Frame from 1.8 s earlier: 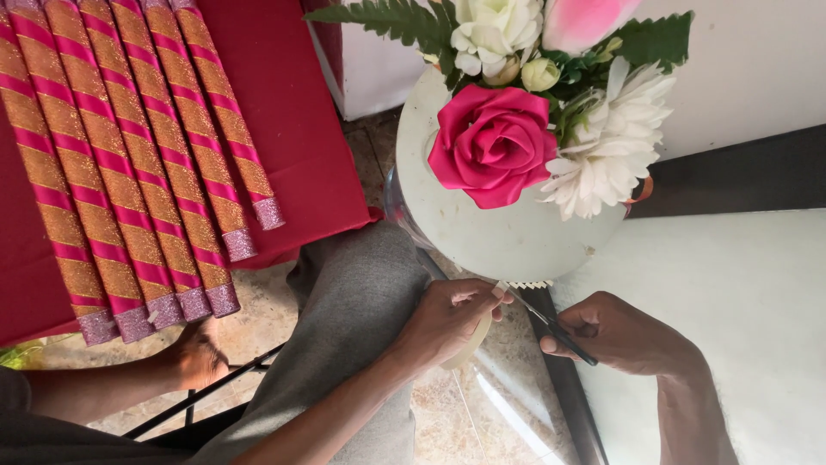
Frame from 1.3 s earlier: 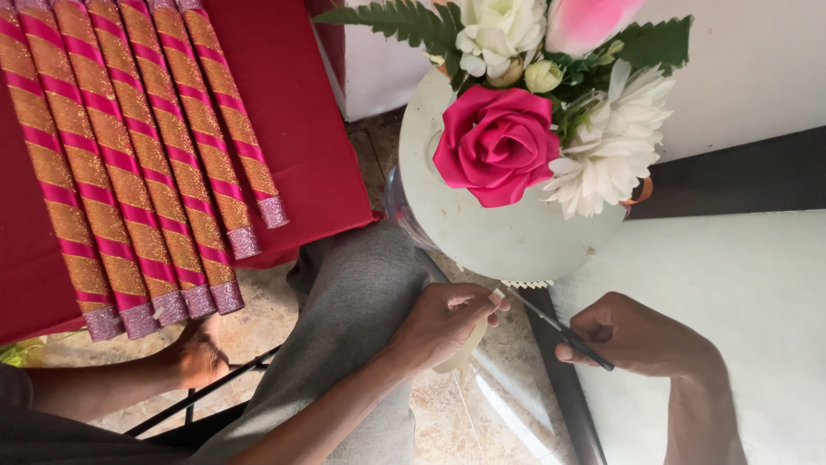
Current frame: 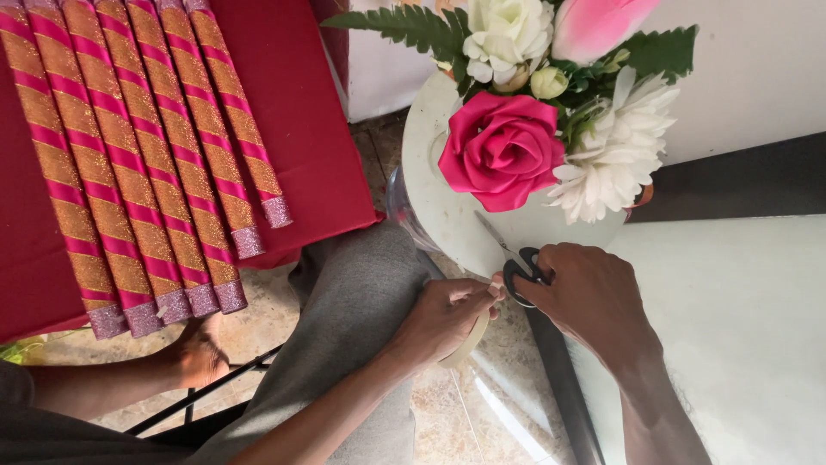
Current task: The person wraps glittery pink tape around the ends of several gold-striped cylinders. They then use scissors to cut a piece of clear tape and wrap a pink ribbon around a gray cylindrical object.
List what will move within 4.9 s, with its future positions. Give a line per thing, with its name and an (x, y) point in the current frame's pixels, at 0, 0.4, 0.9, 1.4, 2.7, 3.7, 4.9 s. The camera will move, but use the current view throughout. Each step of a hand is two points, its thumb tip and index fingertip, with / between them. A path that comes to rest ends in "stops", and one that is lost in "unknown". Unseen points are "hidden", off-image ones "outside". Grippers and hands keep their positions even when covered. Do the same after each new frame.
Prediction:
black-handled scissors: (514, 261) (547, 305) (551, 331) (544, 326) (546, 294) (522, 277) (535, 332)
right hand: (508, 280)/(552, 299) (531, 327)/(590, 337) (538, 347)/(591, 349) (532, 342)/(581, 351) (529, 313)/(605, 314) (513, 300)/(543, 318) (520, 345)/(559, 364)

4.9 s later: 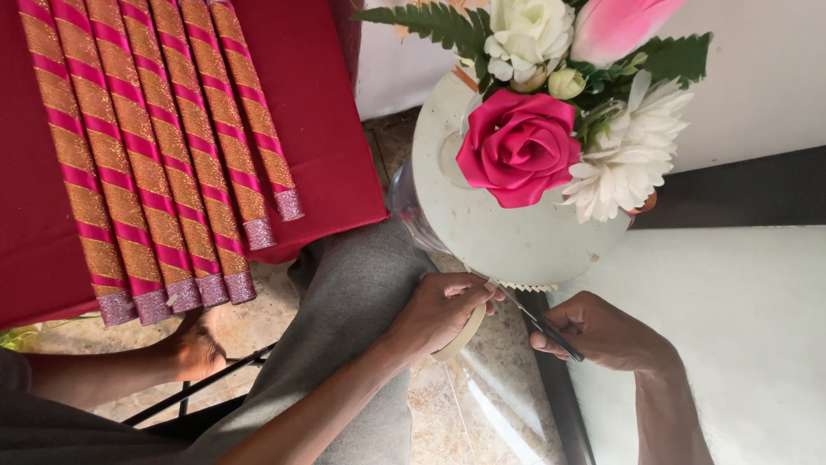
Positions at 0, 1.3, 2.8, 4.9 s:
black-handled scissors: (542, 327) (539, 235) (358, 316) hidden
thin cream tape roll: (462, 332) (327, 456) outside outside
left hand: (495, 291)/(503, 298) (363, 390)/(393, 400) (118, 418)/(163, 364) outside
right hand: (524, 342)/(562, 362) (535, 251)/(574, 266) outside (145, 370)/(171, 342)

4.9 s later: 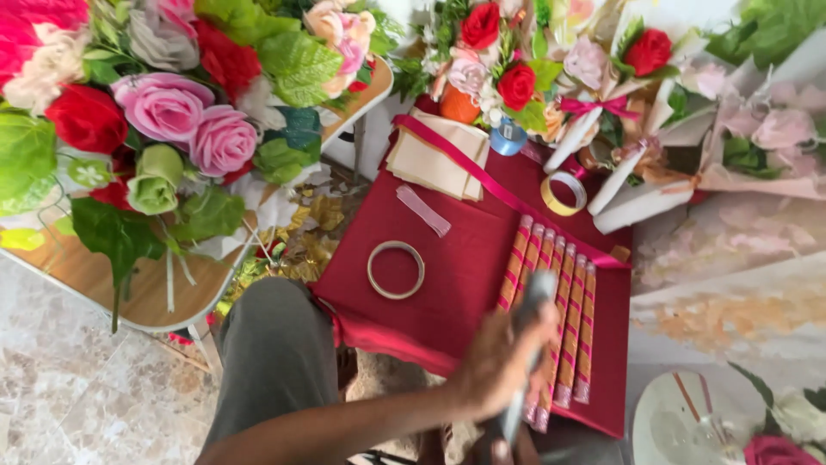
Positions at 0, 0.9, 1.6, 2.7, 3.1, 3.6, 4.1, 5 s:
gray pipe: (523, 359) (401, 278) (405, 283) (408, 326) (419, 334) (426, 330) (432, 343) (442, 356)
pink satin ribbon: (503, 196) (531, 210) (484, 170) (513, 394) (510, 306) (494, 324) (510, 320) (530, 320)
left hand: (549, 316)/(551, 352) (406, 194)/(425, 228) (413, 194)/(430, 230) (465, 245)/(458, 286) (484, 254)/(478, 298) (488, 297)/(472, 300) (505, 305)/(479, 325) (506, 299)/(489, 337)
right hand: (495, 429)/(479, 416) (436, 150)/(442, 143) (458, 123)/(460, 114) (657, 432)/(642, 399) (514, 324)/(522, 339) (483, 375)/(489, 369) (500, 341)/(504, 322) (524, 325)/(523, 318)

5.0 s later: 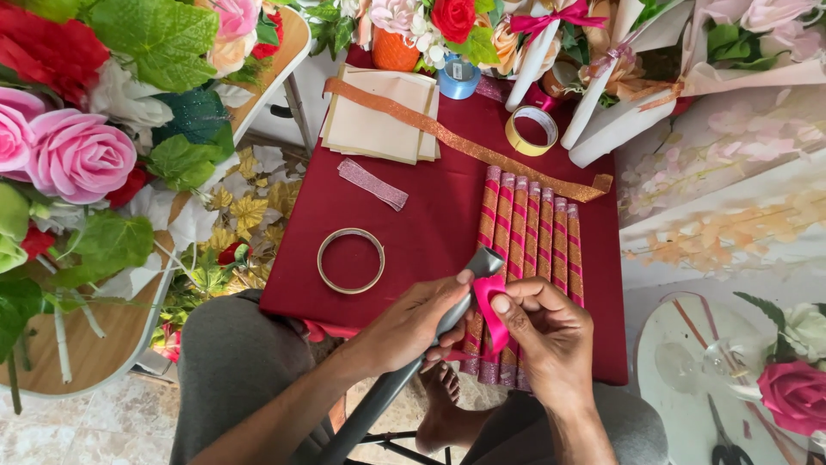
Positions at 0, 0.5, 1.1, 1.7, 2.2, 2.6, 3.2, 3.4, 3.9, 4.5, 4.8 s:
gray pipe: (407, 362) (408, 366) (405, 369) (405, 366) (400, 357) (402, 351) (404, 359) (412, 365) (438, 350) (468, 322) (467, 323)
pink satin ribbon: (493, 314) (491, 321) (488, 326) (485, 323) (462, 314) (462, 315) (468, 319) (475, 324) (508, 321) (506, 311) (506, 311)
left hand: (469, 281)/(459, 327) (478, 279)/(470, 331) (483, 292)/(470, 330) (487, 290)/(447, 330) (458, 291)/(442, 333) (460, 286)/(431, 343) (467, 294)/(430, 347) (472, 304)/(437, 352) (507, 317)/(469, 360) (497, 313)/(475, 349) (498, 316)/(480, 348)
right hand: (497, 304)/(496, 295) (493, 296)/(494, 296) (494, 294)/(496, 299) (492, 293)/(495, 305) (582, 395)/(577, 389) outside outside outside (681, 417)/(684, 421) (514, 311)/(504, 302) (513, 313)/(505, 303)

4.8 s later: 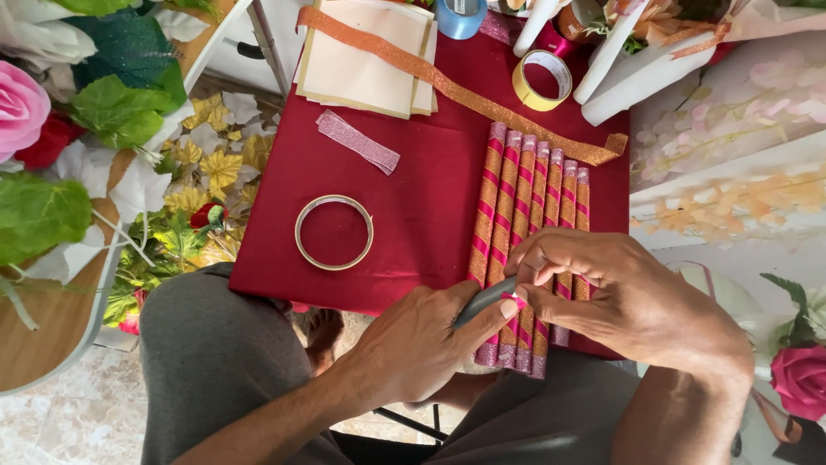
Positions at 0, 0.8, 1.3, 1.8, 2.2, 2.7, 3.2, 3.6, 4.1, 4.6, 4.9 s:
gray pipe: (467, 314) (465, 313) (470, 308) (471, 308) (469, 306) (412, 351) (432, 340) (435, 332) (434, 337) stops
pink satin ribbon: (512, 301) (507, 299) (515, 298) (514, 297) (509, 297) (487, 296) (521, 272) (517, 280) (513, 285) stops
left hand: (504, 309)/(480, 341) (501, 308)/(475, 336) (505, 311)/(471, 314) (504, 310)/(469, 299) (499, 312)/(470, 299) (498, 253)/(461, 319) (499, 209)/(481, 298) (494, 207)/(481, 291) (485, 216)/(472, 299) (487, 214)/(465, 300) (489, 215)/(467, 304)
right hand: (522, 309)/(513, 296) (513, 311)/(513, 298) (526, 291)/(505, 280) (522, 288)/(503, 279) (516, 303)/(501, 275) (493, 285)/(479, 267) (512, 265)/(504, 279) (514, 263)/(512, 283) (507, 266)/(501, 276) (501, 269)/(494, 274) (496, 273)/(497, 279)

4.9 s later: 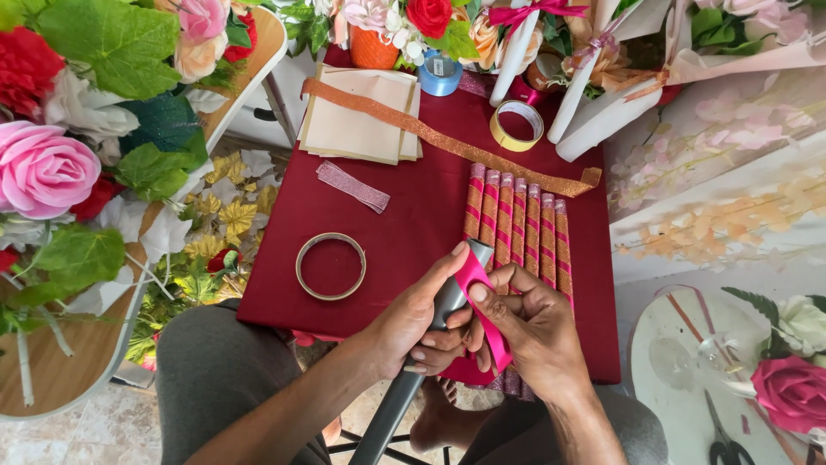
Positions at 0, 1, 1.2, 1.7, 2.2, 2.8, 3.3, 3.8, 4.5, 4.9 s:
gray pipe: (418, 358) (421, 363) (418, 362) (415, 358) (423, 358) (425, 355) (418, 347) (427, 344) stops
pink satin ribbon: (484, 307) (496, 319) (495, 320) (485, 313) (488, 319) (493, 318) (482, 305) (485, 307) (485, 308) (485, 314)
left hand: (463, 243)/(448, 324) (472, 274)/(456, 351) (471, 269)/(461, 354) (456, 250)/(438, 330) (454, 264)/(438, 343) (474, 278)/(485, 357) (450, 242)/(444, 318) (454, 244)/(444, 324) (456, 249)/(444, 326) (452, 252)/(440, 331)
right hand: (473, 295)/(476, 301) (484, 301)/(470, 289) (482, 298)/(467, 289) (477, 297)/(481, 312) (476, 306)/(457, 303) (482, 299)/(469, 287) (479, 293)/(478, 307) (480, 291)/(480, 305) (479, 295)/(472, 298) (478, 299)/(473, 290)

